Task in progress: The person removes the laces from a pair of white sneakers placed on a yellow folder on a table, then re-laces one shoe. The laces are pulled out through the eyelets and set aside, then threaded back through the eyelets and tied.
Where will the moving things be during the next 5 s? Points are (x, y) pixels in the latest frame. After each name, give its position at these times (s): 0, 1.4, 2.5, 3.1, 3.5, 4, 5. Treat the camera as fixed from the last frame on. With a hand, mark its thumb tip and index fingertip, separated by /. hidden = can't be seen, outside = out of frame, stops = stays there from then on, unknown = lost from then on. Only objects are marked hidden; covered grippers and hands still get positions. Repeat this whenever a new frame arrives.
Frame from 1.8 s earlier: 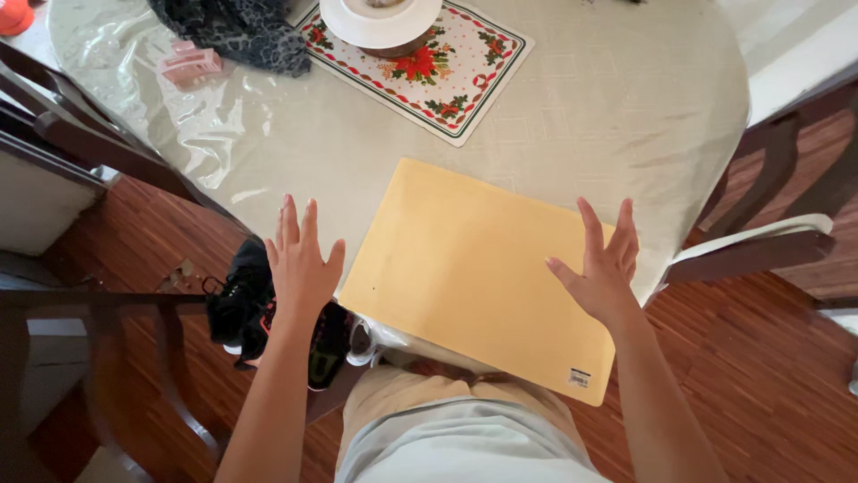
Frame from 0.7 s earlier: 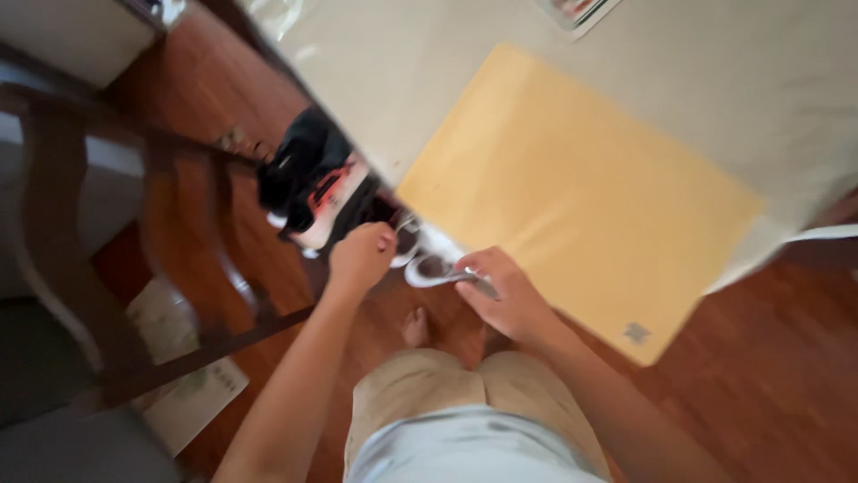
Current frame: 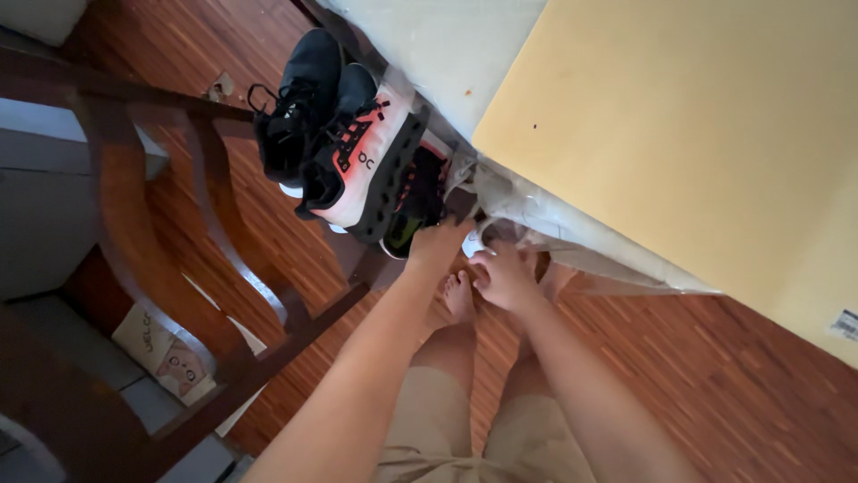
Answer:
white sneaker with red logo (left foot): (460, 199) (424, 214) (432, 212) stops
white sneaker with red logo (right foot): (499, 236) (519, 239) (509, 256) (516, 255) stops
white shoelace: hidden (524, 217) (514, 243) (539, 237) (551, 236) (528, 240) (529, 235)
left hand: (458, 247)/(465, 230) (447, 286)/(460, 280) (493, 237)/(504, 225) (510, 245)/(501, 239) (508, 244)/(500, 240) (522, 241)/(514, 246) (521, 248)/(517, 250)
right hand: (479, 282)/(477, 266) (502, 315)/(500, 310) (539, 261)/(542, 242) (599, 232)/(587, 238) (654, 233)/(652, 229) (532, 258)/(539, 233) (544, 245)/(559, 238)

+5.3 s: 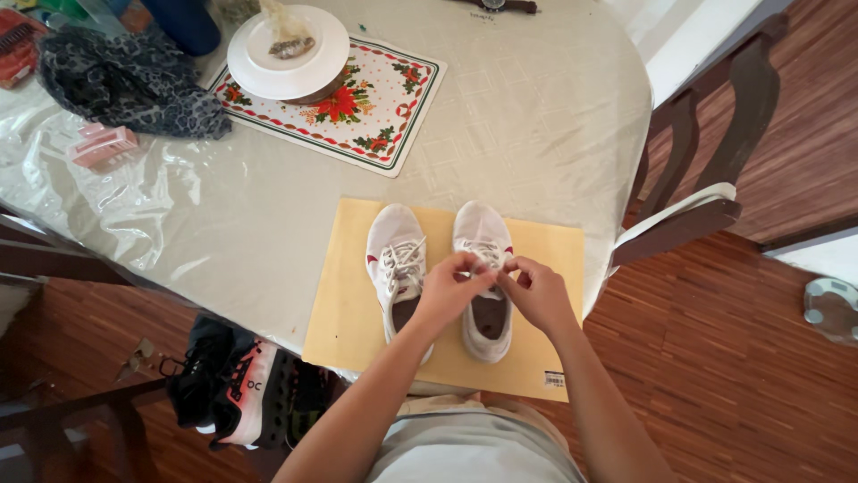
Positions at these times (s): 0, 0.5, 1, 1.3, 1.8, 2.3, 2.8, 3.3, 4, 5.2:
left hand: (491, 274)/(484, 272) (397, 225)/(400, 245) (467, 279)/(464, 249) (458, 281)/(474, 255) (498, 270)/(501, 261) (494, 266)/(490, 261) (498, 271)/(493, 269) (489, 265)/(485, 261) (480, 270)/(475, 268) (472, 278)/(480, 269)
right hand: (499, 277)/(505, 275) (543, 266)/(544, 277) (498, 289)/(521, 311) (508, 279)/(514, 291) (511, 282)/(507, 294) (510, 278)/(511, 296) (506, 278)/(512, 294) (513, 277)/(515, 291) (514, 282)/(512, 296) (504, 288)/(507, 303)

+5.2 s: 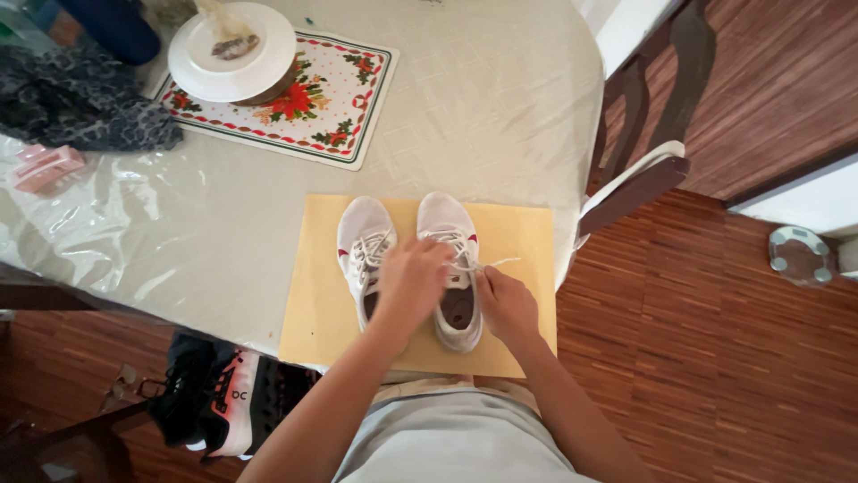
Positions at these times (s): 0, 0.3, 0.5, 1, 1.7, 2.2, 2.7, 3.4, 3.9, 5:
white sneaker with red logo (right foot): (452, 271) (451, 273) (448, 271) (441, 276) (440, 275) (449, 279) (444, 285) stops
white shoelace: (457, 252) (450, 249) (449, 249) (445, 259) (442, 256) (451, 261) (444, 261) (447, 275) (446, 264) (446, 263)
left hand: (443, 267)/(449, 257) (464, 271)/(460, 270) (454, 274)/(452, 272) (450, 281)/(450, 276) (442, 282)/(456, 271) (421, 271)/(432, 256) (460, 293)/(453, 290) (438, 269)/(446, 283) (472, 280)/(471, 292) (471, 278)/(471, 295)

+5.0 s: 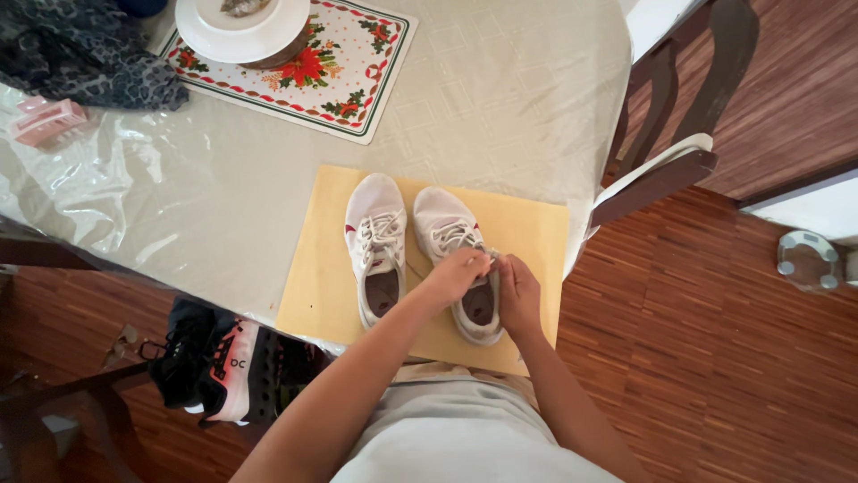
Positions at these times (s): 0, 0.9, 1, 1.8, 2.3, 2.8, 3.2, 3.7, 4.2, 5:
left hand: (482, 257)/(481, 274) (480, 261)/(475, 262) (476, 262)/(477, 261) (465, 262)/(471, 260) (460, 261)/(470, 252) (475, 269)/(475, 261) (485, 262)/(478, 266) (491, 258)/(480, 263) (485, 257)/(483, 253) (482, 264)/(480, 263)
right hand: (502, 259)/(494, 272) (494, 263)/(494, 260) (493, 261)/(492, 254) (489, 261)/(488, 255) (487, 262)/(482, 255) (484, 267)/(500, 255) (497, 256)/(504, 266) (504, 264)/(506, 251) (510, 257)/(505, 257) (513, 256)/(508, 255)

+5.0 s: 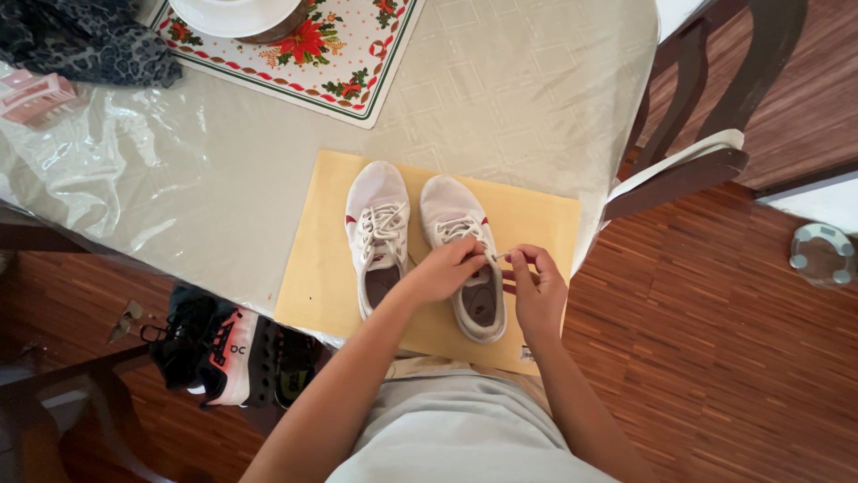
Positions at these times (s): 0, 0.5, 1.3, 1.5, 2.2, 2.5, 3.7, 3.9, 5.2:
white sneaker with red logo (right foot): (463, 256) (462, 257) (461, 256) (462, 258) (464, 258) (457, 257) (484, 257) stops
white shoelace: (460, 232) (460, 234) (454, 235) (455, 236) (468, 242) (451, 235) (479, 232) (482, 224) (486, 231)
left hand: (483, 260)/(481, 259) (482, 263)/(477, 266) (498, 265)/(488, 263) (504, 251)/(496, 259) (455, 237)/(448, 234) (459, 271)/(448, 277) (463, 251)/(450, 263) (460, 248)/(449, 266) (446, 236)/(444, 256)
right hand: (516, 255)/(511, 252) (491, 270)/(522, 255) (501, 267)/(506, 255) (512, 261)/(514, 253) (494, 266)/(495, 259) (474, 264)/(473, 257) (478, 245)/(478, 227) (466, 252)/(466, 237) (518, 229)/(525, 244)

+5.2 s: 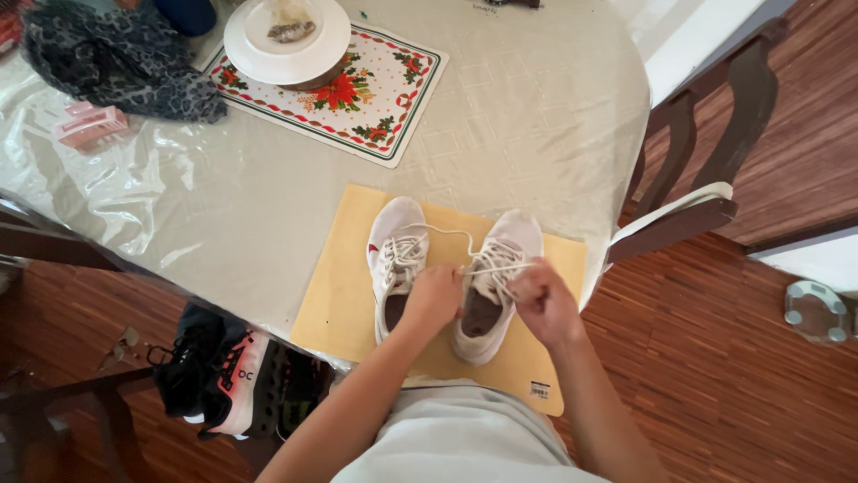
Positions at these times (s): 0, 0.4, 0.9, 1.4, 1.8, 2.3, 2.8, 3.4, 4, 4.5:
left hand: (459, 268)/(456, 287) (475, 276)/(465, 279) (489, 268)/(489, 261) (495, 266)/(493, 256) (493, 279)/(485, 273) (482, 249)/(473, 244) (501, 271)/(496, 267) (487, 272)/(493, 255) (488, 279)/(484, 273) (428, 176)/(428, 180)
right hand: (528, 264)/(535, 278) (571, 268)/(567, 277) (512, 306)/(529, 320) (509, 289)/(521, 263) (508, 306)/(529, 296) (545, 298)/(545, 309) (536, 299)/(544, 299) (529, 303)/(542, 287) (525, 300)/(536, 295) (525, 303)/(537, 300)

